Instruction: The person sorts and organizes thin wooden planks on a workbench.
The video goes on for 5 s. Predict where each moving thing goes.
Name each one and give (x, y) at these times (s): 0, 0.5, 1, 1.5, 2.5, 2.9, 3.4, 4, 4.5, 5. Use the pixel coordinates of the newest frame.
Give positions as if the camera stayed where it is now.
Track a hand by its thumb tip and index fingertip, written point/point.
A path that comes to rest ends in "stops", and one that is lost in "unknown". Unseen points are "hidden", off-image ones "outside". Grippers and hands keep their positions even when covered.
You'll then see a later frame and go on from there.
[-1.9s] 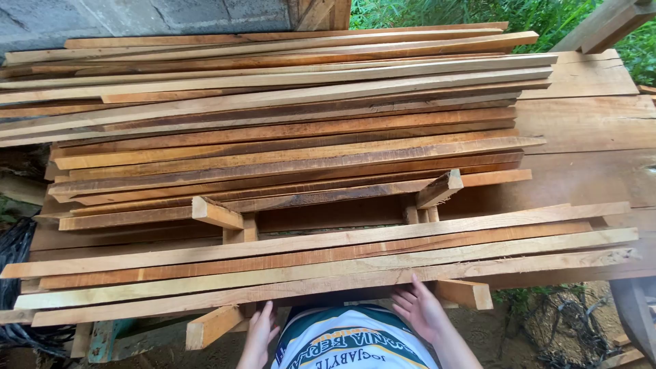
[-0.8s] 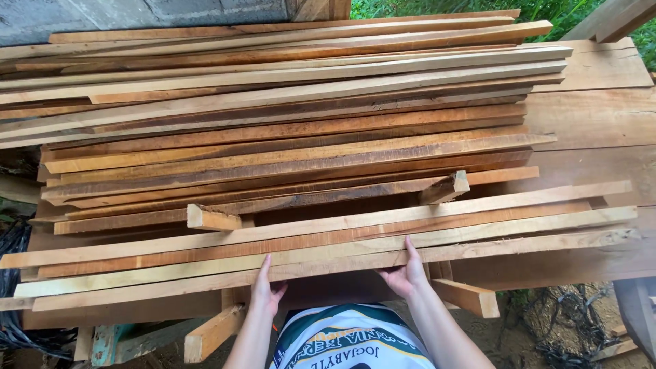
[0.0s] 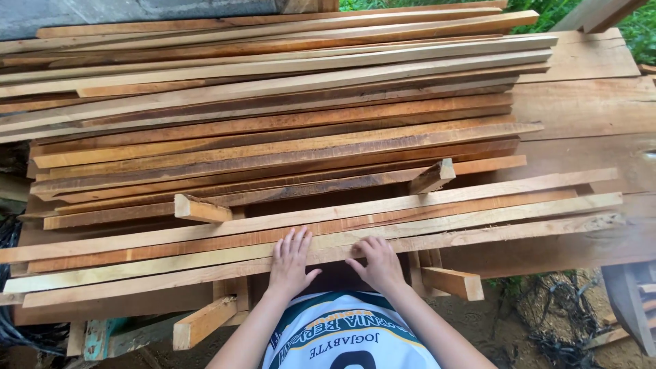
bundle of thin wooden planks: (323, 238) (324, 237) (322, 239) (327, 238) (318, 237) (324, 234) (329, 233) (307, 245) (290, 248) (293, 250)
pale yellow wooden plank: (323, 243) (324, 241) (322, 244) (327, 242) (321, 245) (326, 244) (331, 239) (311, 251) (291, 253) (295, 258)
left hand: (318, 272)/(309, 231) (313, 267)/(312, 228) (314, 269)/(315, 233) (320, 267)/(315, 228) (379, 222)/(365, 204) (359, 257)/(349, 205) (324, 265)/(328, 224) (263, 260)/(275, 264) (260, 256)/(271, 249) (259, 260)/(270, 257)
right hand: (348, 263)/(357, 248) (340, 244)/(350, 224) (325, 222)/(336, 207) (338, 221)/(343, 207) (394, 226)/(379, 230) (397, 226)/(381, 229) (400, 224)/(386, 231) (273, 239)/(286, 214) (260, 243)/(278, 224) (260, 244)/(282, 223)

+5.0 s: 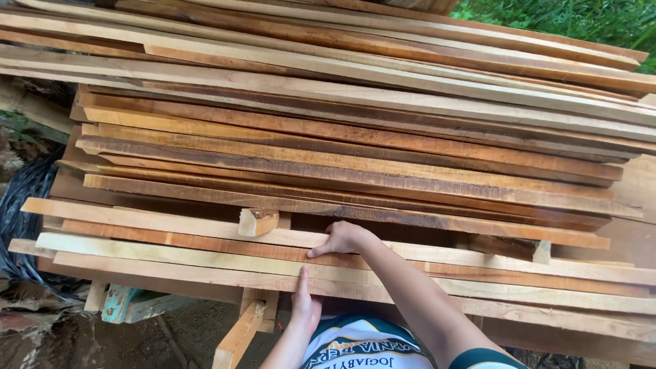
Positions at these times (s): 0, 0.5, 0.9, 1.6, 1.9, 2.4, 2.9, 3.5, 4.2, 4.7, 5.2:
bundle of thin wooden planks: (338, 266) (354, 267) (369, 268) (358, 262) stops
pale yellow wooden plank: (338, 275) (354, 272) (369, 273) (361, 270) stops
left hand: (302, 269)/(309, 263) (303, 269)/(311, 267) (352, 304)/(345, 295) (353, 299)/(339, 250) (351, 298)/(339, 250) (353, 303)/(339, 251) (358, 294)/(338, 248) (420, 297)/(402, 254) (443, 295)/(423, 250) (434, 292)/(414, 248) (438, 280)/(408, 241)
right hand: (311, 258)/(330, 233) (345, 279)/(357, 245) (375, 312)/(393, 265) (373, 309)/(392, 265) (373, 306)/(392, 264) (371, 305)/(392, 262) (372, 305)/(394, 262) (470, 295)/(471, 258) (481, 300)/(510, 265) (477, 300)/(506, 266) (559, 309)/(576, 279)

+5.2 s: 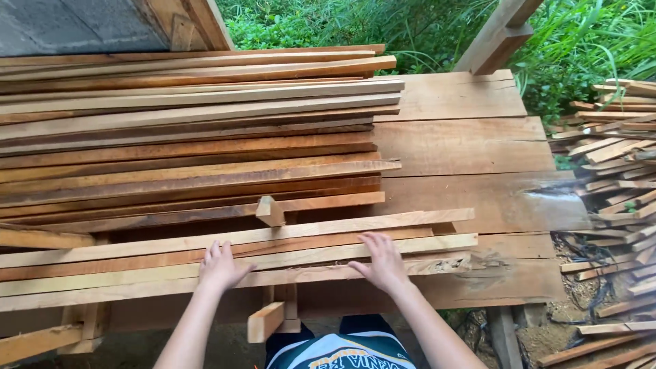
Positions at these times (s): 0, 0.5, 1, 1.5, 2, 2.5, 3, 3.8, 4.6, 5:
bundle of thin wooden planks: (174, 266) (174, 266) (174, 266) (174, 266) (174, 266) (174, 266) (174, 266) (174, 266) (203, 274) (201, 273)
left hand: (256, 268)/(227, 239) (339, 273)/(324, 227) (336, 274)/(323, 226) (331, 276)/(318, 231) (342, 260)/(317, 233) (335, 249)/(310, 233) (334, 246)/(307, 231) (339, 243)/(316, 228) (377, 214)/(367, 222) (377, 217)/(366, 224)
right hand: (350, 265)/(363, 235) (366, 269)/(385, 230) (363, 267)/(384, 229) (376, 262)/(386, 237) (456, 214)/(457, 211) (447, 221)/(454, 220) (430, 224)/(435, 221) (431, 219)/(429, 226) (405, 213)/(406, 216) (406, 217)/(403, 220)

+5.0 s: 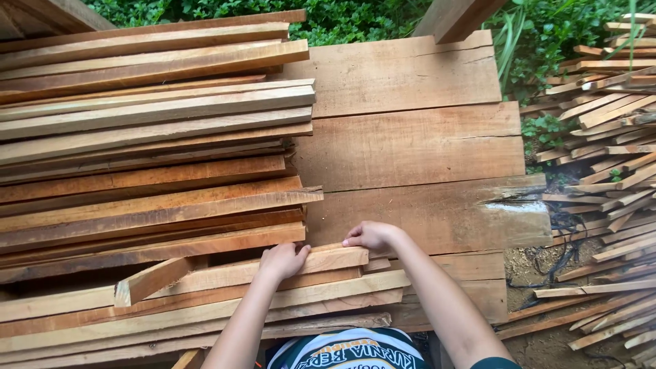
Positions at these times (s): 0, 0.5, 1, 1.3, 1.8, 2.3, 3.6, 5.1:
right hand: (344, 246)/(345, 242) (406, 221)/(412, 221) (385, 243)/(404, 236) (365, 254)/(376, 246) (344, 252)/(350, 256) (368, 230)/(375, 238) (355, 253)/(371, 261) (303, 253)/(310, 260)

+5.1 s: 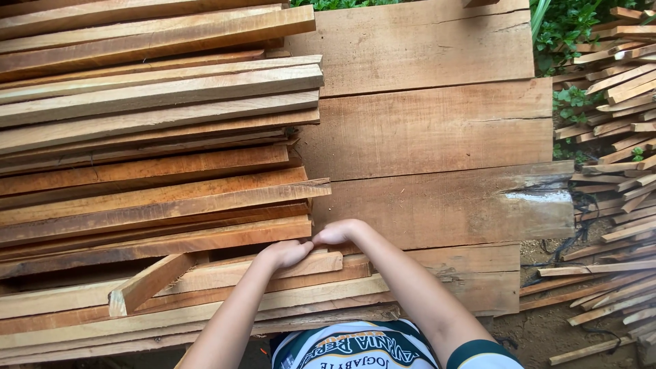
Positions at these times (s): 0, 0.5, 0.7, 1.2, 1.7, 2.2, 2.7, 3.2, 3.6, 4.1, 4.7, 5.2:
bundle of thin wooden planks: (102, 320) (102, 315) (105, 320) (119, 337) (101, 368) (97, 368) (92, 367) (84, 366) (101, 364) outside (105, 368) (117, 358)
pale yellow wooden plank: (108, 327) (108, 327) (108, 327) (108, 327) (110, 332) (113, 324) (110, 322) (103, 327) (159, 324) (149, 351) (119, 352) (100, 351)
left hand: (312, 244)/(307, 246) (304, 277)/(289, 249) (311, 276)/(300, 243) (355, 279)/(327, 244) (324, 305)/(301, 273) (293, 320)/(270, 291) (286, 320)/(273, 295) (284, 323)/(268, 296) (287, 315)/(255, 282) (293, 332)/(251, 283) (284, 331)/(252, 286) (281, 332)/(257, 287)
right hand: (311, 244)/(317, 250) (290, 254)/(297, 245) (293, 254)/(304, 245) (363, 222)/(367, 218) (427, 282)/(401, 269) (376, 294)/(366, 276) (358, 292)/(344, 274) (338, 293)/(327, 275) (397, 285)/(380, 268) (464, 267)/(497, 265) (421, 273)/(433, 261) (367, 301)/(373, 277)

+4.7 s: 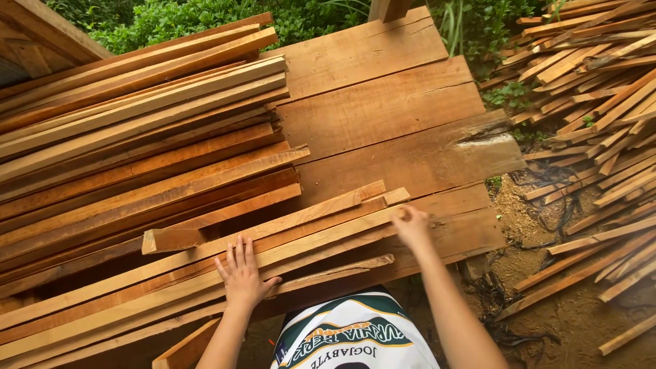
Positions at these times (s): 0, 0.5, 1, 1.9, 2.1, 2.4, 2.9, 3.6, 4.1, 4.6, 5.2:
bundle of thin wooden planks: (128, 297) (137, 299) (135, 295) (131, 298) (133, 295) (135, 293) (139, 292) stops
pale yellow wooden plank: (138, 305) (122, 315) (120, 310) stops
left hand: (280, 281)/(246, 239) (277, 284)/(251, 241) (281, 279)/(251, 239) (287, 276)/(260, 232) (288, 276)/(261, 230) (290, 273)/(263, 228) stops
right hand: (391, 215)/(403, 208) (348, 244)/(352, 228) (365, 217)/(376, 203) (338, 216)/(348, 196) (334, 218)/(342, 202) (376, 190)/(387, 177) (340, 216)/(347, 206) (368, 171)/(373, 174) (310, 204)/(323, 209) (318, 184)/(330, 187) (348, 209)/(345, 217)

